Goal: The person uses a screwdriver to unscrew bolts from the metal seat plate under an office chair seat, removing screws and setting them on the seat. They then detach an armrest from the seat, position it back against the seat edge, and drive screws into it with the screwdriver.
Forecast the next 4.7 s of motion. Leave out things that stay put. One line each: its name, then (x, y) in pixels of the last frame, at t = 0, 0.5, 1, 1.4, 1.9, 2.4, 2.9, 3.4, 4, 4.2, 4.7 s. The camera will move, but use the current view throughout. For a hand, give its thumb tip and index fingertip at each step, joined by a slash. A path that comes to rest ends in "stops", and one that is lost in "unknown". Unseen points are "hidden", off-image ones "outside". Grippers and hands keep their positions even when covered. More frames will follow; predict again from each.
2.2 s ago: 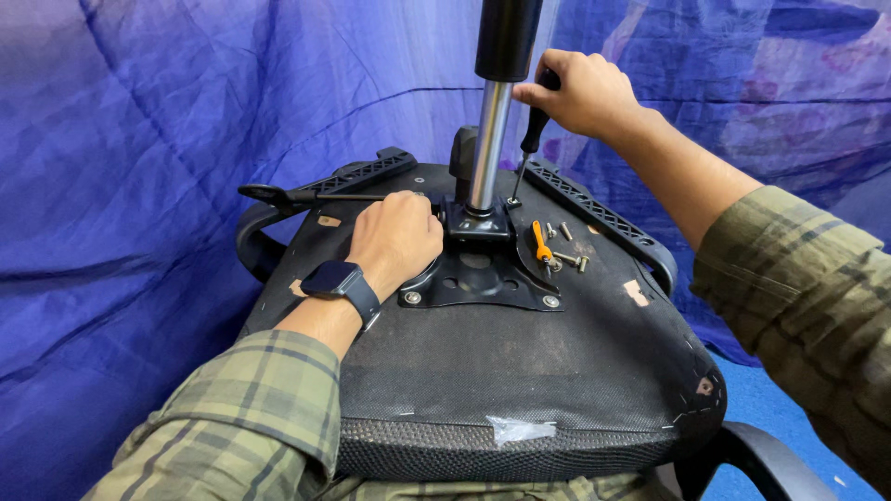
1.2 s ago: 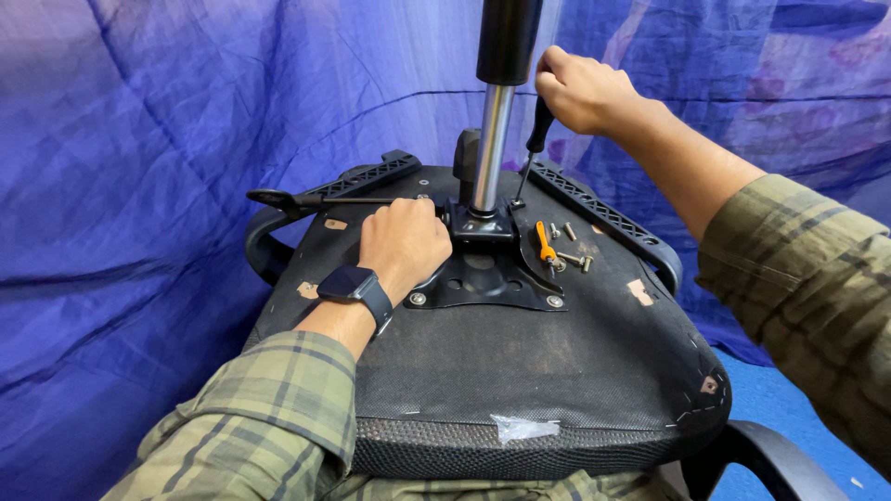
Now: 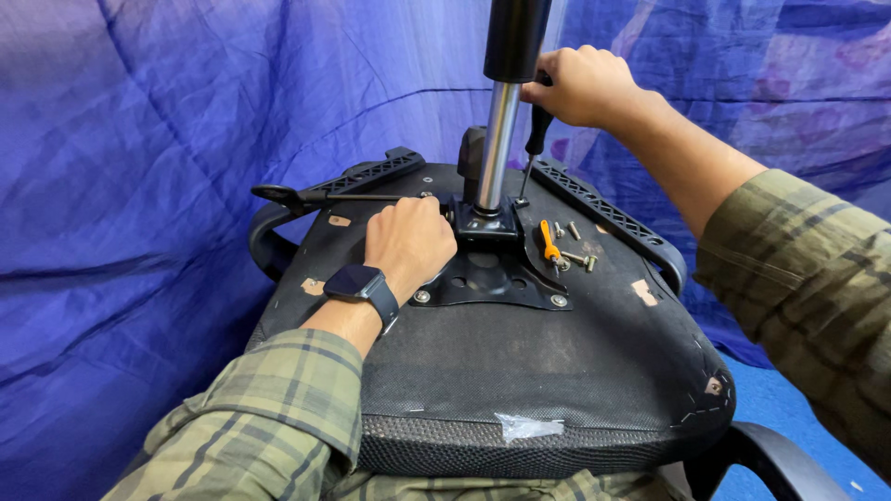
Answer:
black-handled screwdriver: (536, 139) (535, 146) (607, 118) (487, 185) (466, 201) (454, 203) (451, 199) (445, 202) (440, 204) stops
left hand: (435, 221)/(428, 232) (429, 204)/(421, 186) (432, 190)/(433, 202) (428, 226)/(434, 239) (409, 294)/(410, 287) (424, 297)/(417, 287) (419, 287)/(424, 279) stops
right hand: (524, 92)/(543, 78) (528, 111)/(536, 95) outside/(646, 40) (509, 109)/(520, 88) (467, 133)/(479, 105) (435, 133)/(446, 99) (445, 130)/(447, 94) (426, 140)/(440, 96) (434, 100)/(452, 100) (434, 91)/(438, 104) (430, 98)/(429, 112)

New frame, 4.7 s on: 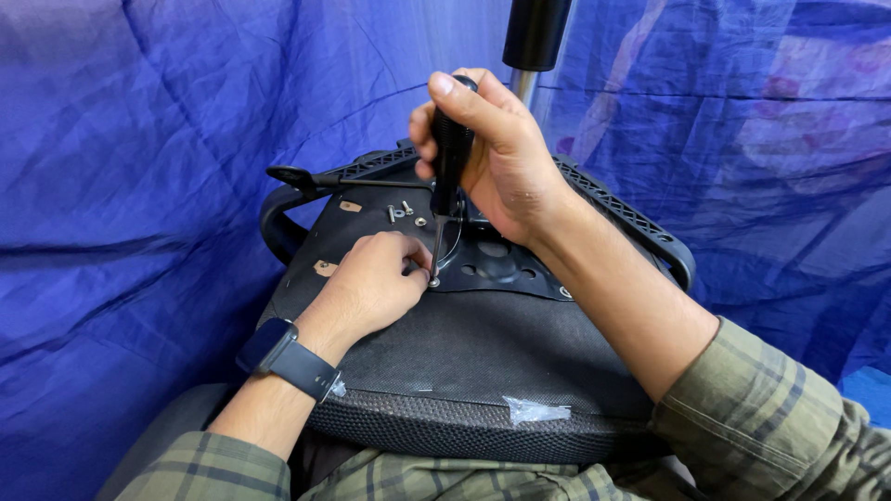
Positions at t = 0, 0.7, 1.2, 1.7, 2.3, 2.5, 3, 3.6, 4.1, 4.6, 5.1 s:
left hand: (416, 276)/(425, 272) (424, 280)/(427, 273) (425, 283)/(429, 271) (426, 283)/(427, 269) (431, 284)/(427, 271) (432, 284)/(428, 271) (431, 285)/(427, 271) (417, 277)/(425, 272) (431, 287)/(428, 271) stops
right hand: (442, 79)/(440, 94) (481, 49)/(410, 89) (488, 51)/(422, 85) (486, 44)/(423, 85) (466, 63)/(412, 97) (457, 90)/(452, 101) (447, 86)/(439, 101) (464, 70)/(441, 102) (454, 94)/(456, 106) (464, 70)/(413, 110) (451, 72)/(427, 109)

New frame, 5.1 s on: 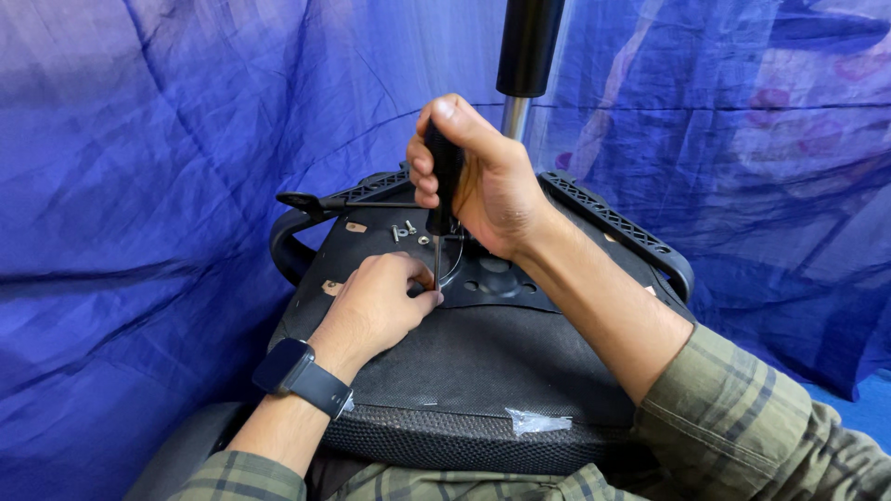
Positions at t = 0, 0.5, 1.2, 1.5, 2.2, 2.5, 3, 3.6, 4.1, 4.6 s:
black-handled screwdriver: (441, 207) (441, 206) (453, 204) (443, 206) (438, 210) (447, 209) (435, 214) (429, 215) stops
right hand: (447, 97)/(426, 131) (459, 90)/(420, 136) (477, 82)/(429, 119) (463, 93)/(426, 138) (431, 103)/(416, 149) (452, 103)/(424, 119) (422, 127)/(422, 128) (393, 161)/(423, 153) (385, 160)/(400, 148) (388, 160)/(416, 142)

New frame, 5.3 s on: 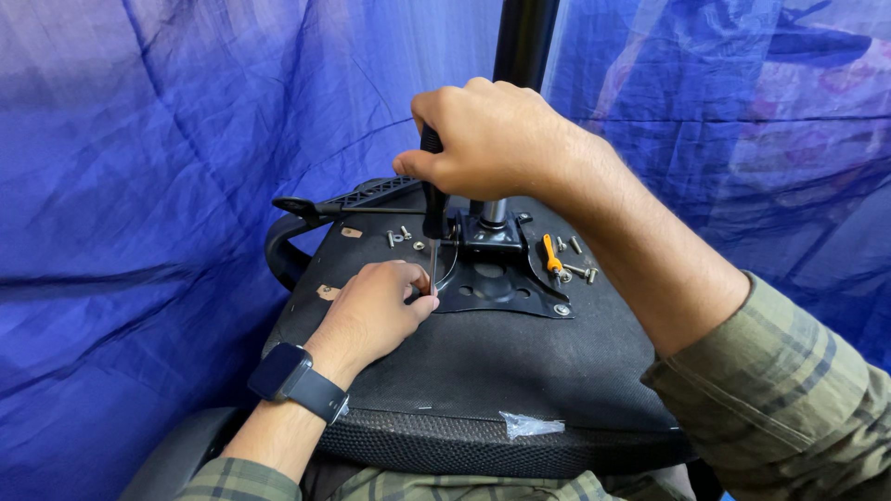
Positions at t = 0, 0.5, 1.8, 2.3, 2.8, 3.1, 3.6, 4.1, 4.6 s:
black-handled screwdriver: (434, 210) (410, 229) (419, 211) (421, 210) (440, 202) (468, 208) (533, 186) (593, 184) (609, 207)
left hand: (434, 303)/(427, 297) (435, 303)/(429, 298) (433, 303)/(426, 295) (432, 301)/(427, 294) (423, 298)/(414, 281) (400, 273)/(411, 276) (393, 277)/(398, 265) (396, 268)/(395, 266) (480, 295)/(478, 294)
right hand: (402, 166)/(442, 142) (367, 172)/(370, 160) (368, 149)/(420, 142) (375, 133)/(400, 139) (422, 159)/(444, 110) (463, 175)/(486, 141) (545, 153)/(557, 123) (611, 145)/(624, 106) (617, 170)/(622, 143)

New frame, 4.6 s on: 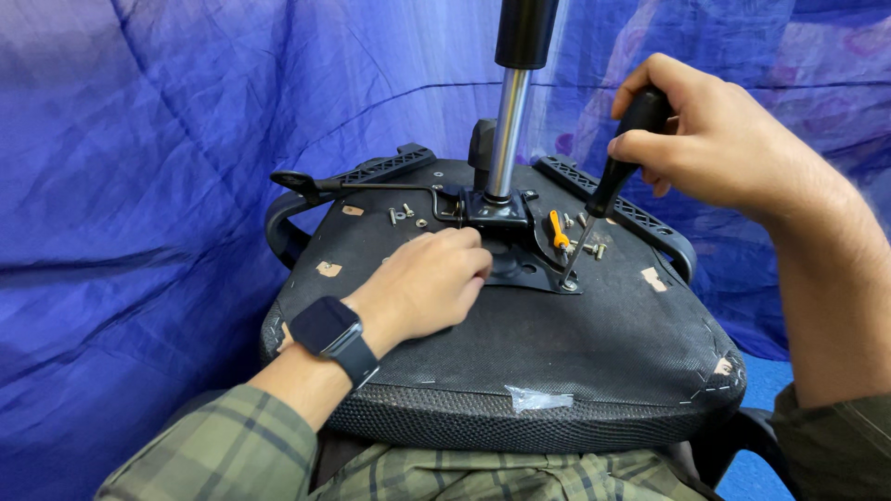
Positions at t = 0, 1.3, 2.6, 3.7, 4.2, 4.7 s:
left hand: (479, 278)/(477, 278) (562, 287)/(558, 285) (571, 286)/(561, 282) stops
right hand: (618, 146)/(623, 117) (601, 126)/(611, 117) (637, 71)/(592, 109) (632, 68)/(612, 101) (643, 64)/(605, 97) (660, 58)/(616, 105)

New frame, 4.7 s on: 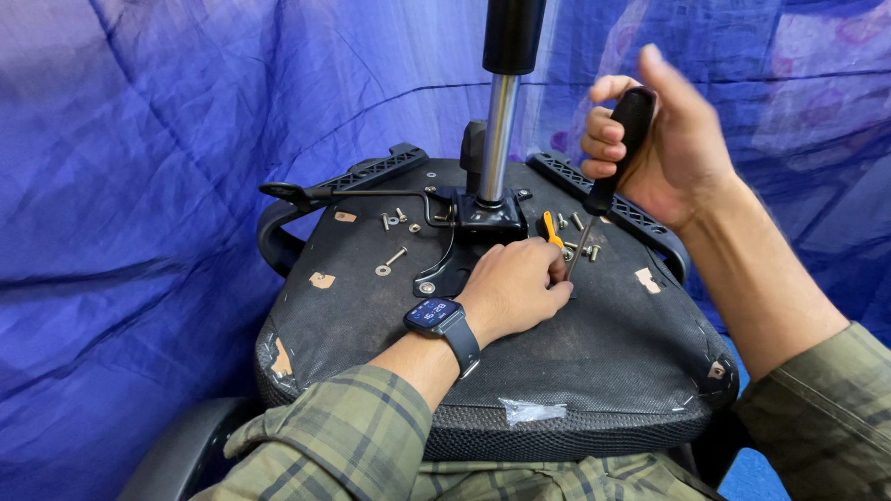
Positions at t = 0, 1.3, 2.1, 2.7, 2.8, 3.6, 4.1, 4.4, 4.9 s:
black-handled screwdriver: (606, 185) (596, 187) (596, 189) (585, 191) (582, 189) (705, 147) (740, 268) (739, 273) (775, 297)
left hand: (569, 289)/(551, 288) (566, 288)/(549, 284) (564, 289)/(550, 283) (562, 290)/(548, 286) (562, 290)/(548, 284) (560, 286)/(550, 285) (629, 384)/(608, 330) (620, 460)/(618, 327) (624, 448)/(601, 357)
right hand: (651, 56)/(607, 105) (575, 132)/(585, 117) (582, 157)/(602, 123) (580, 138)/(584, 126) (569, 141)/(578, 122) (734, 66)/(744, 40) (635, 235)/(654, 235) (637, 243)/(653, 248) (662, 261)/(686, 257)

